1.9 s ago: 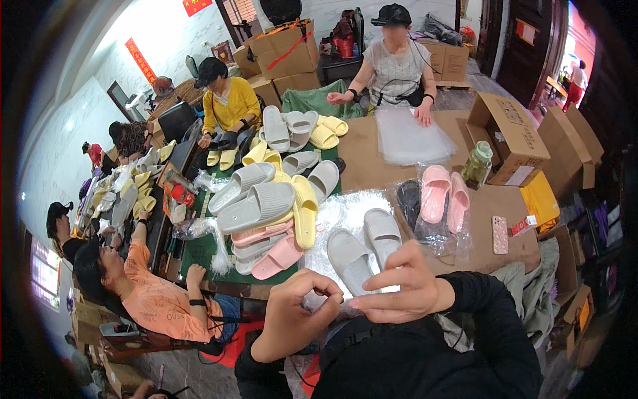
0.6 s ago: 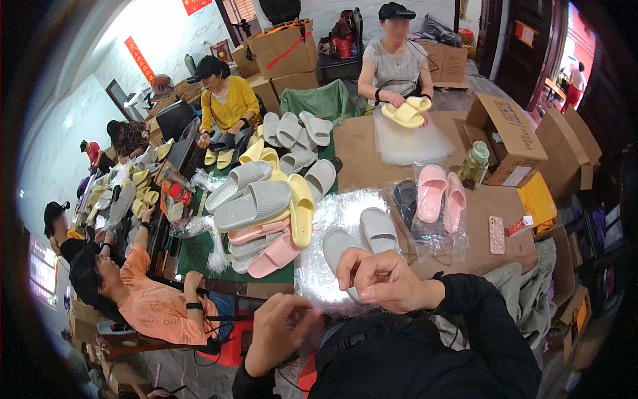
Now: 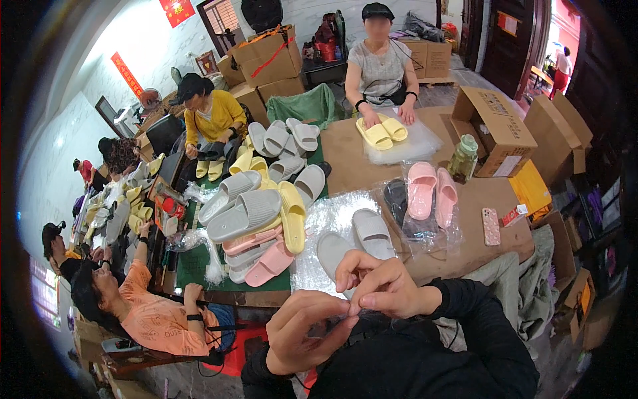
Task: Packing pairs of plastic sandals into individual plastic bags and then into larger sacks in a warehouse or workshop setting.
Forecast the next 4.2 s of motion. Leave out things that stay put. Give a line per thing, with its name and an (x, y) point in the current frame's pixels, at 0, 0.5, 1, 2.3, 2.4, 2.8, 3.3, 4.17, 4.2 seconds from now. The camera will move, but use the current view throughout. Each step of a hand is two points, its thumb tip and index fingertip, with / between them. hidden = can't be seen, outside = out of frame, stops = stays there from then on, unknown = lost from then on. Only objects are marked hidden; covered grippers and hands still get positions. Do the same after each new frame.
left hand: (353, 317)/(341, 306) (350, 315)/(346, 306) (348, 310)/(347, 307) (345, 317)/(339, 302) (351, 324)/(342, 307) (362, 329)/(353, 311) (360, 323)/(342, 316) (337, 307)/(329, 291) (337, 307)/(331, 291)
right hand: (363, 306)/(352, 314) (360, 322)/(355, 314) (361, 316)/(355, 310) (350, 314)/(354, 300) (350, 315)/(360, 300) (353, 318)/(368, 299) (343, 318)/(365, 296) (347, 311)/(342, 302) (347, 311)/(342, 302)

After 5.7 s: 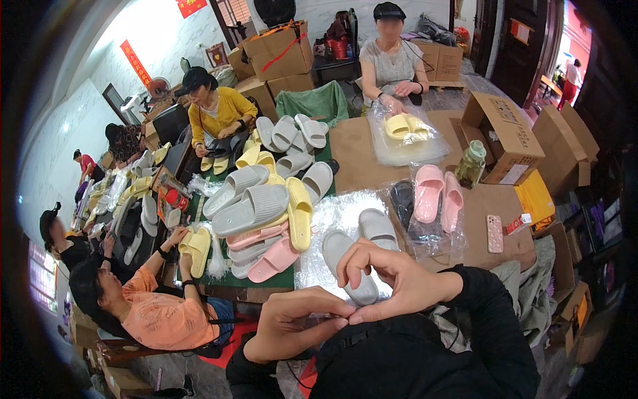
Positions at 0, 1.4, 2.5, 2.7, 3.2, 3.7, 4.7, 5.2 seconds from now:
pair of light gray sandals: (361, 247) (361, 247) (361, 247) (361, 247) (361, 247) (346, 273) (384, 264) (393, 251)
left hand: (342, 322)/(348, 309) (338, 299)/(336, 291) (337, 305)/(337, 301) (337, 299)/(334, 296) (338, 303)/(335, 300) (363, 308)/(354, 290) (358, 292)/(356, 287) (348, 289)/(350, 283)
right hand: (358, 319)/(358, 289) (358, 289)/(358, 267) (354, 305)/(391, 275) (362, 297)/(377, 271) (394, 245)/(395, 248) (370, 259)/(370, 253) (423, 233)/(420, 231) (430, 250)/(421, 237)

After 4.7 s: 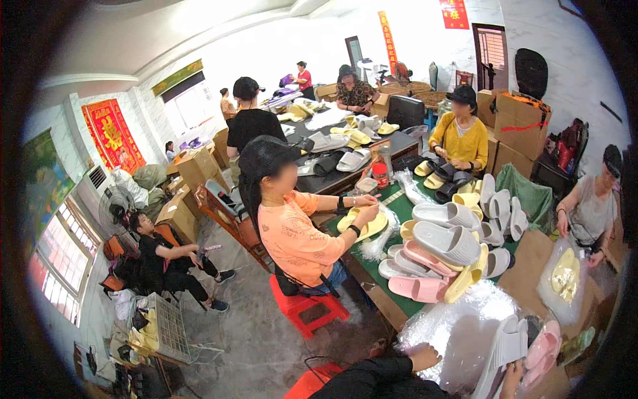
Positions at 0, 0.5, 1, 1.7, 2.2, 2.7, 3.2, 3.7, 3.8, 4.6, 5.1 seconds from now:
pair of light gray sandals: (503, 357) (519, 358) (489, 396) (475, 375) (489, 367) (508, 317) (472, 335) (478, 335) (472, 336) (538, 321) (533, 323)
clear plastic bag: hidden hidden (467, 326) (469, 321) (478, 333) (502, 323) (472, 336) (473, 337) (467, 338) (540, 328) (534, 327)
left hand: (432, 362)/(434, 358) (434, 354)/(438, 352) (443, 354)/(442, 352) (451, 349)/(458, 345) (473, 365)/(486, 358) (472, 385)/(483, 383) (479, 346)/(495, 335) (475, 311)/(478, 308) (468, 306)/(471, 306) (489, 341)/(500, 336) (437, 303)/(442, 293)
right hand: (512, 366)/(511, 362) (506, 380)/(511, 366) outside (466, 392)/(466, 380) (478, 378)/(484, 373) (501, 332)/(509, 330) (487, 344)/(491, 337) (502, 352)/(510, 344) (496, 353)/(497, 355) (565, 332)/(566, 326) (557, 353)/(572, 342)

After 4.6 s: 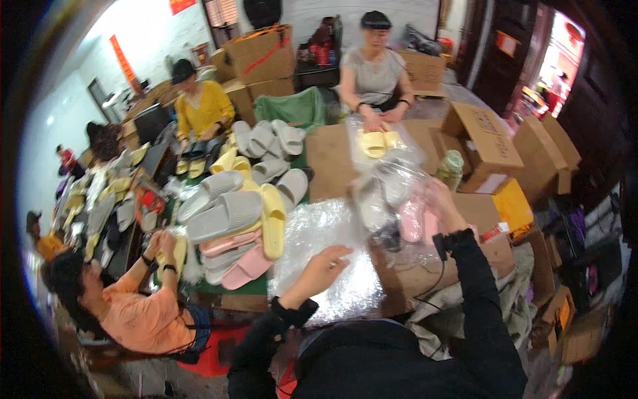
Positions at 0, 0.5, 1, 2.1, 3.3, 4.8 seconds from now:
pair of light gray sandals: (220, 207) (220, 207) (220, 209) (332, 271) (341, 278) (366, 296)
left hand: (347, 262)/(352, 249) (271, 274)/(266, 262) (231, 207)/(217, 192) (332, 298)/(328, 286) (319, 326)/(325, 311) (323, 272)/(327, 266)
right hand: (425, 183)/(420, 177) (437, 199)/(444, 180) (340, 294)/(329, 283) (359, 269)/(359, 253) (337, 286)/(340, 285) (384, 296)/(371, 293)

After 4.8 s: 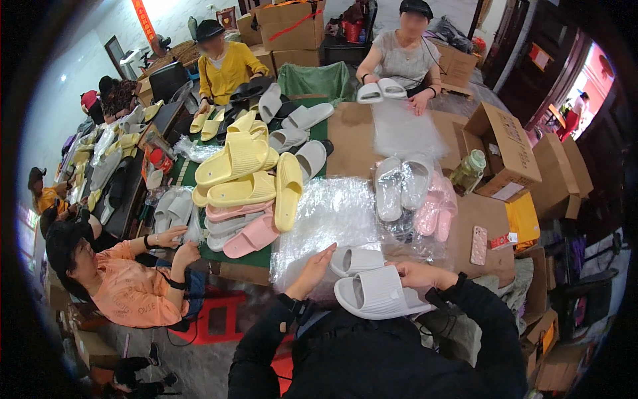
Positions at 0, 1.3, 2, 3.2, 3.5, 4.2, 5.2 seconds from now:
pair of light gray sandals: (402, 186) (402, 186) (402, 186) (402, 186) (402, 186) (402, 186) (408, 201)
pair of light gray sandals: (372, 283) (349, 216) (409, 255) (480, 378) (472, 373) hidden hidden
clear plastic bag: (406, 189) (406, 189) (406, 189) (406, 189) (406, 189) (406, 189) (408, 201)
clear plastic bag: (325, 234) (345, 230) (402, 272) (482, 382) (473, 384) hidden hidden
pair of yellow sandals: (235, 160) (235, 160) (250, 136) (355, 238) stops
bagged pair of pink sandals: (436, 208) (436, 208) (436, 208) (436, 208) (436, 208) (436, 208) (442, 220)
large gray-green woven sack: (493, 317) (493, 317) (493, 317) (493, 317) (491, 328) (509, 310) (496, 305)
left hand: (331, 253)/(335, 246) (364, 297)/(378, 273) (244, 139)/(227, 120) (405, 341)/(427, 334) (381, 328)/(392, 325) (382, 338)/(388, 344) (383, 337)/(390, 346)
right hand: (390, 287)/(378, 281) (352, 244)/(356, 231) (397, 282)/(408, 273) (450, 392)/(464, 389) (440, 389)/(451, 386) (440, 319)/(443, 315) (437, 240)/(438, 239)

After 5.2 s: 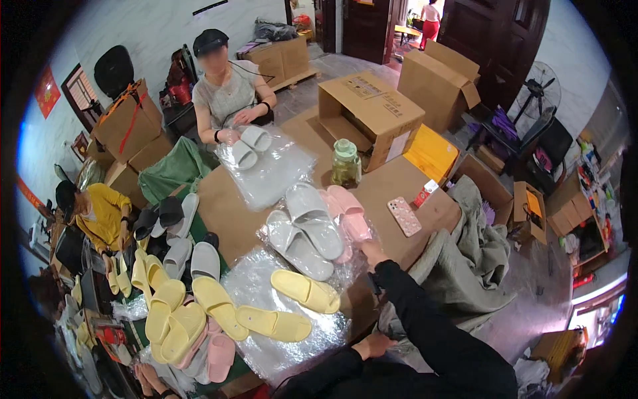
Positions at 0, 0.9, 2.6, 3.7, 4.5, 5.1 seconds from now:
pair of light gray sandals: (305, 231) (400, 262) hidden hidden hidden hidden
clear plastic bag: (305, 231) (402, 261) hidden hidden hidden hidden
bagged pair of pink sandals: (348, 219) (454, 226) hidden hidden hidden hidden
bagged pair of black sandals: hidden (305, 242) (305, 242) (343, 254) hidden hidden
large gray-green woven sack: (444, 294) (401, 328) (440, 294) (443, 294) (436, 299) (441, 295)
left hand: (383, 346)/(397, 345) (377, 344)/(400, 338) (382, 352)/(391, 350) (388, 343)/(389, 341) (384, 349)/(394, 347) (401, 340)/(406, 338)
right hand: (357, 240)/(357, 238) (490, 231)/(487, 208) (457, 291)/(456, 290) (402, 237)/(394, 233) (430, 310)/(429, 310) (414, 333)/(423, 336)

